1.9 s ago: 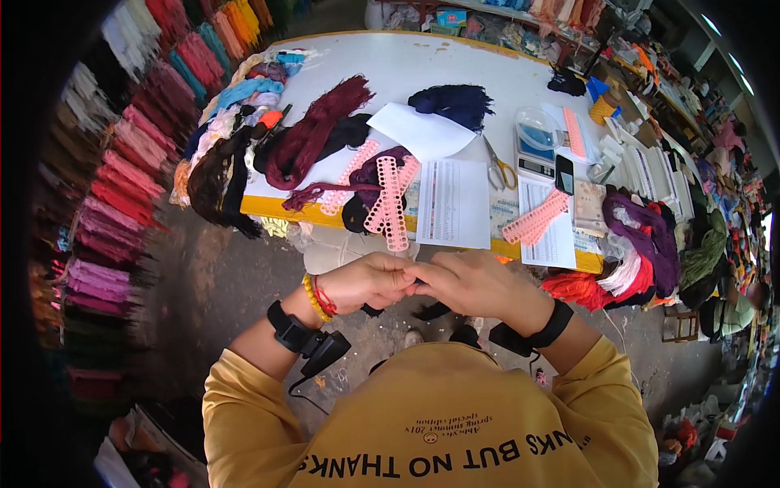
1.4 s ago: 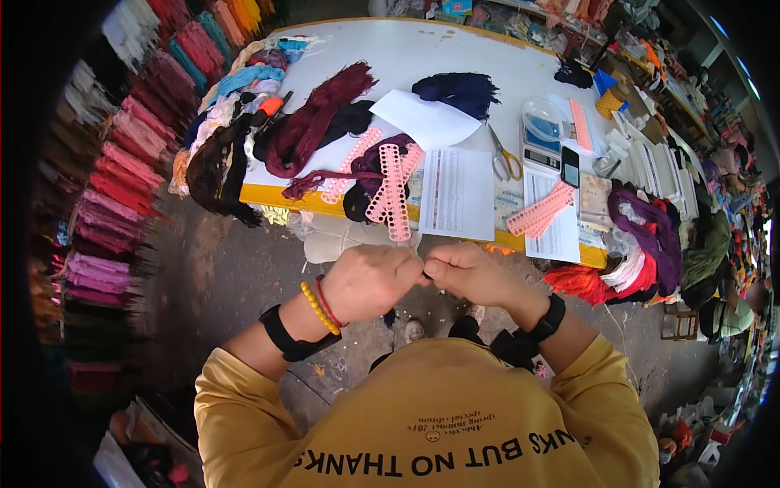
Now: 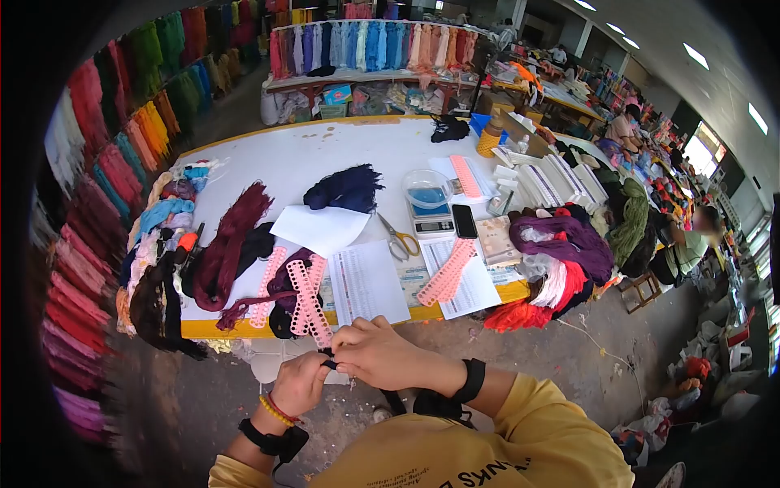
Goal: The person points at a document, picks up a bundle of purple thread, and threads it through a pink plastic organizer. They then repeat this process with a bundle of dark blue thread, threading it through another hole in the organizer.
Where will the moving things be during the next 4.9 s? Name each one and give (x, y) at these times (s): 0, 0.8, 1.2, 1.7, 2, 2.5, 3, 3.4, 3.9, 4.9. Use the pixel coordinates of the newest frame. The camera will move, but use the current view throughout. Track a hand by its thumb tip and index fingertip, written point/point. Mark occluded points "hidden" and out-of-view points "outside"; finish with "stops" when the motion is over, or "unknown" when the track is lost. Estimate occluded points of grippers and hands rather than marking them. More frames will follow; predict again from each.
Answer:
small dark blue thread bundle: (330, 362) (330, 352) (334, 344) (347, 341) (360, 277) (377, 236) (381, 256) (381, 256) (391, 273) (369, 273)
left hand: (328, 370)/(326, 362) (322, 350)/(330, 366) (334, 351)/(333, 351) (337, 346)/(340, 345) (300, 337)/(305, 342) (299, 311)/(299, 313) (304, 304)/(300, 307) (306, 305)/(301, 308) (300, 302)/(298, 305) (306, 308)/(306, 307)
right hand: (345, 367)/(344, 360) (341, 356)/(340, 344) (337, 342)/(331, 336) (350, 301)/(351, 316) (390, 243)/(388, 249) (400, 203)/(397, 209) (412, 234)/(410, 236) (373, 263)/(372, 268) (370, 286)/(374, 291) (333, 297)/(335, 300)

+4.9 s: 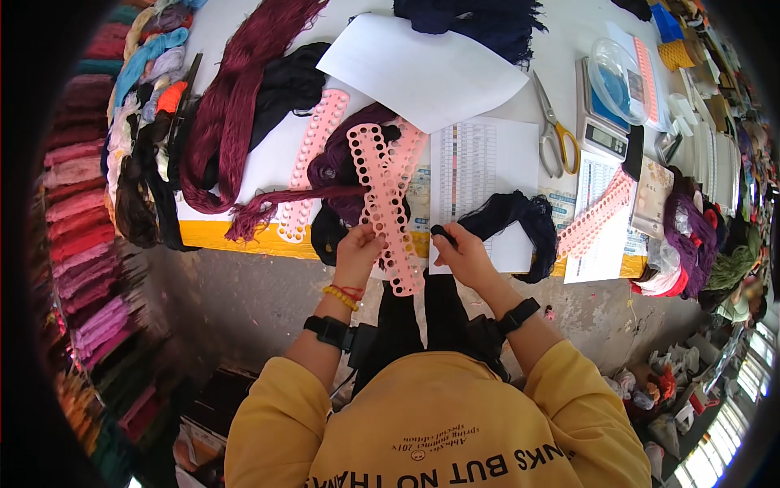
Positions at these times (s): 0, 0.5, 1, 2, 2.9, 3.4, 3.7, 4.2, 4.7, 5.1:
small dark blue thread bundle: (512, 213) (513, 216) (513, 217) (543, 216) (530, 212) (520, 211) (519, 211) (521, 237) (492, 267) (486, 270)
pink plastic thread organizer: (385, 210) (384, 210) (383, 210) (385, 210) (384, 209) (385, 210) (387, 207) (371, 202) stops
left hand: (381, 238)/(379, 228) (379, 238)/(378, 230) (379, 237)/(379, 231) (379, 237)/(379, 230) (381, 237)/(378, 230) (380, 238)/(379, 232) (378, 241)/(377, 230) (429, 298)/(451, 257) (400, 285)/(419, 260) (402, 291)/(417, 279)
right hand: (437, 239)/(437, 238) (468, 235)/(467, 237) (507, 230)/(499, 234) (572, 218)/(561, 224) (470, 253)/(474, 246) (445, 259)/(456, 257) (427, 260)/(437, 254) (420, 285)/(423, 270) (422, 297)/(429, 282) (418, 284)/(423, 285)

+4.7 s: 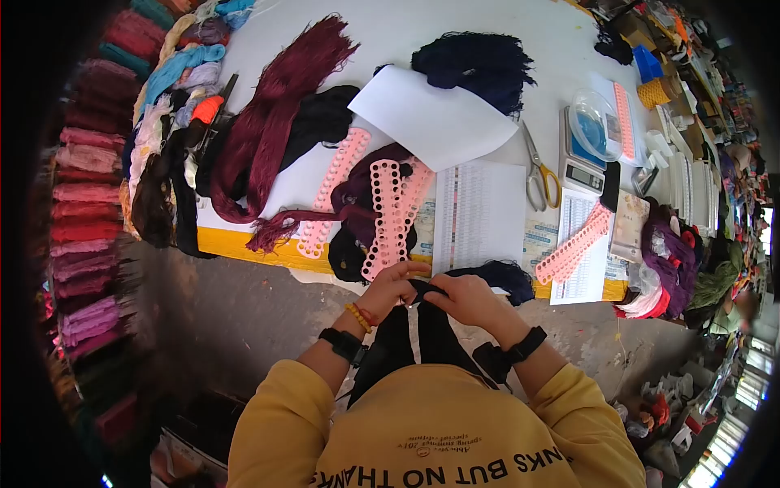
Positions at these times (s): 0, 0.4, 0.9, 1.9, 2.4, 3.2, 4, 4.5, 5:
small dark blue thread bundle: (487, 276) (483, 277) (456, 285) (413, 325) (420, 294) (422, 266) (414, 266) stops
pink plastic thread organizer: (388, 217) (388, 217) (388, 217) (388, 217) (390, 232) (393, 207) (392, 203) stops
left hand: (412, 290)/(427, 271) (413, 296)/(425, 288) (423, 306)/(428, 305) (430, 324)/(440, 317) (392, 298)/(390, 294) (414, 280)/(412, 267) (411, 275)/(410, 263) (410, 267)/(414, 265) (408, 261)/(412, 266)
right hand: (431, 300)/(436, 289) (428, 287)/(431, 291) (426, 313)/(430, 309) (415, 317)/(411, 329) (417, 296)/(421, 300) (419, 265)/(427, 266) (413, 273)/(422, 268) (415, 271)/(423, 266) (411, 273)/(418, 263)

